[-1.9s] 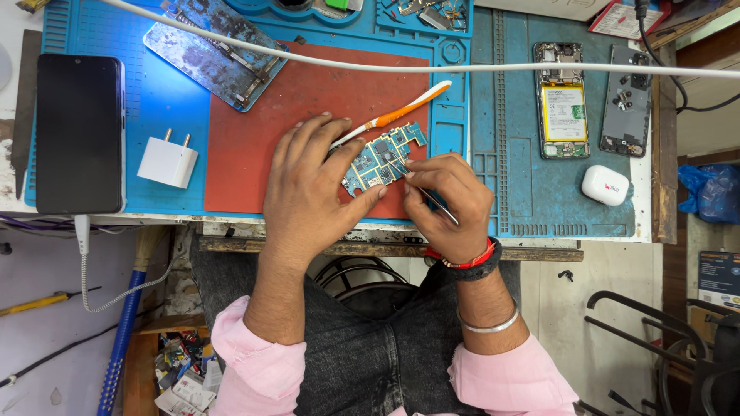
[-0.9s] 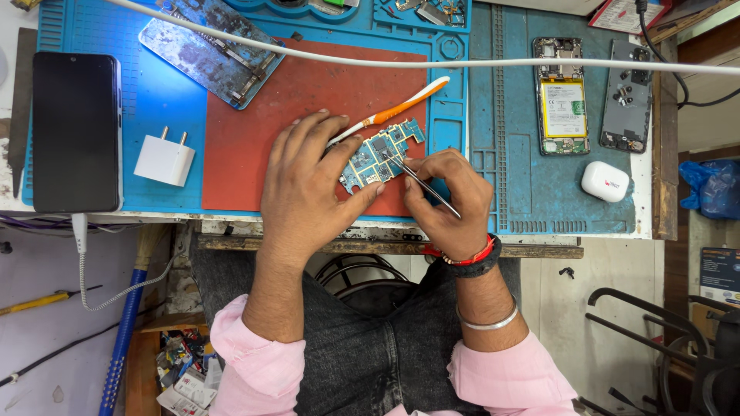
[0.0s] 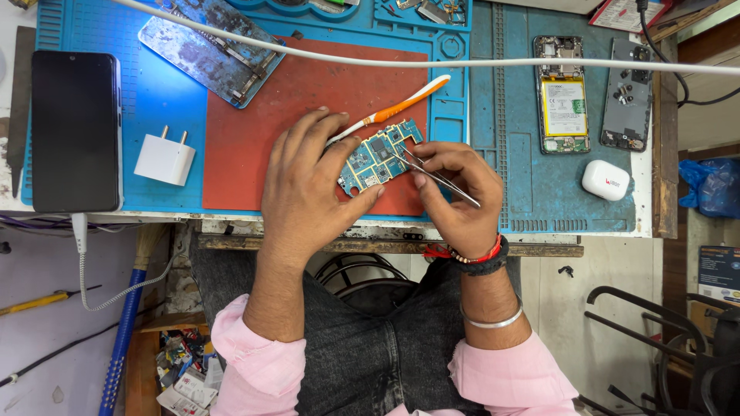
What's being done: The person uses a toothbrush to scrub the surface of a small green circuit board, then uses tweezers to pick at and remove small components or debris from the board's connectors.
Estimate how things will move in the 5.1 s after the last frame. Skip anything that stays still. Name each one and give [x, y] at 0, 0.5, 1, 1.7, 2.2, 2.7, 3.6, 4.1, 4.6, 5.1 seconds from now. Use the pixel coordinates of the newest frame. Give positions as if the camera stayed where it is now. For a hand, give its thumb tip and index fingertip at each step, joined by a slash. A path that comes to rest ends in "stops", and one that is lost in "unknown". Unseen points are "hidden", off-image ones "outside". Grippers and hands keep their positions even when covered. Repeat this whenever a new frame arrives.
curved metal tweezers: [439, 179] [427, 179] [425, 184] [414, 190] [417, 188] [417, 189] [419, 190] [422, 182] [436, 173] [433, 170]
right hand: [418, 176]/[426, 165] [404, 180]/[408, 163] [403, 171]/[401, 160] [396, 178]/[392, 165] [396, 175]/[394, 162] [398, 176]/[393, 164] [399, 176]/[396, 163] [409, 176]/[406, 158] [419, 172]/[407, 158] [417, 172]/[408, 156]

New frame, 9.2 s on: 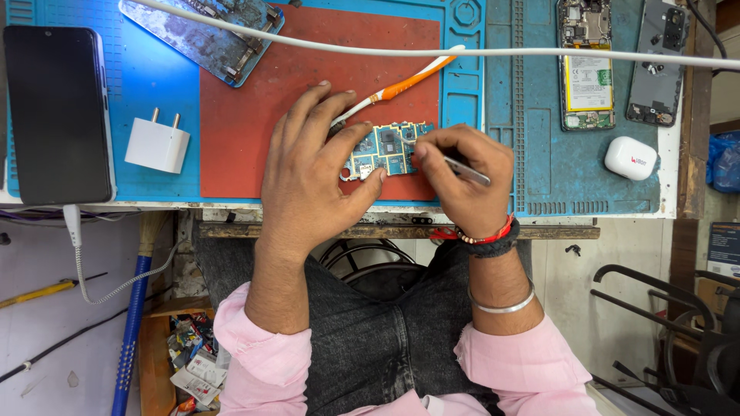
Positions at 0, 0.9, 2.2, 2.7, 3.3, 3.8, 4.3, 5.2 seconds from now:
curved metal tweezers: [449, 163] [472, 157] [452, 159] [447, 161] [449, 156] [445, 159] [437, 168] [428, 173]
left hand: [378, 175]/[367, 131] [391, 191]/[366, 134] stops
right hand: [417, 148]/[421, 147] [457, 138]/[462, 131] [430, 151]/[433, 136] [422, 155]/[424, 145] [426, 147]/[430, 134] [420, 155]/[425, 142] [413, 164]/[413, 147] [411, 171]/[405, 158]

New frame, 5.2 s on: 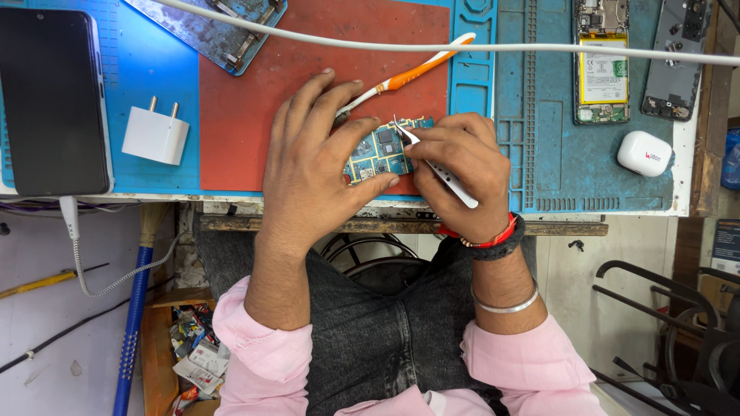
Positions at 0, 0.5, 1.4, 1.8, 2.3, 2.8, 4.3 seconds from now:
curved metal tweezers: [436, 165] [469, 150] [462, 152] [453, 146] [443, 159] [426, 171] [444, 176]
right hand: [418, 163]/[412, 148] [440, 146]/[448, 131] [430, 148]/[433, 131] [430, 144]/[434, 118] [421, 152]/[413, 137] [409, 159]/[396, 145] [425, 164]/[419, 150]

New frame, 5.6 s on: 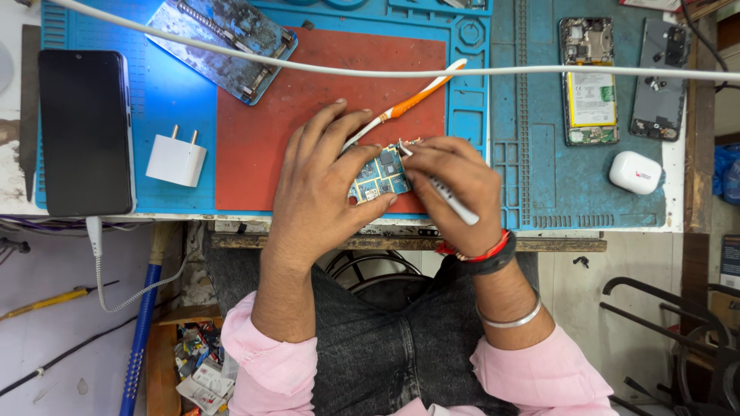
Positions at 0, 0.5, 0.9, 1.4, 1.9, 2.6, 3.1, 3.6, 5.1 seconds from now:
small green circuit board: [384, 173] [384, 175] [389, 171] [390, 168] [390, 169] [388, 163] [386, 161] [383, 159] [379, 156]
curved metal tweezers: [438, 185] [434, 185] [491, 167] [471, 161] [553, 35] outside outside hidden [478, 1]
small flat metal blade: hidden hidden hidden hidden outside outside outside outside [456, 116]
left hand: [388, 201]/[375, 152] [388, 203]/[374, 162] [390, 197]/[376, 153] [390, 197]/[376, 148] [390, 197]/[378, 147] [392, 192]/[373, 143] [390, 190]/[370, 142] [388, 190]/[369, 140] [378, 180]/[366, 127]
right hand: [412, 174]/[409, 157] [412, 171]/[409, 155] [475, 157]/[470, 136] [448, 159]/[460, 138] [531, 32]/[541, 15] outside outside outside [445, 129]/[472, 105]

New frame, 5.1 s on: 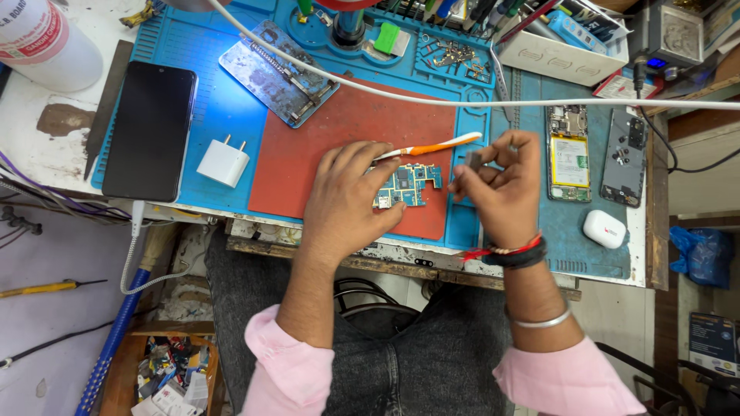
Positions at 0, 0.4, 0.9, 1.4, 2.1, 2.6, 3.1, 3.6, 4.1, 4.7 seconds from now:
small flat metal blade: [472, 163] [453, 181] [435, 187] [429, 177] [427, 179] [444, 168] [432, 166] [429, 167] [421, 164] hidden
left hand: [400, 207]/[396, 162] [404, 214]/[399, 170] [406, 216]/[394, 166] [409, 219]/[395, 170] [408, 217]/[395, 169] [411, 218]/[395, 173] [411, 220]/[396, 172] [411, 221]/[396, 175] stops
right hand: [460, 173]/[484, 157] [448, 189]/[456, 186] [442, 192]/[450, 180] [430, 182]/[430, 173] [429, 185]/[427, 168] [442, 176]/[445, 161] [432, 171]/[434, 162] [431, 171]/[431, 162] [441, 165]/[427, 163] [438, 170]/[419, 168]

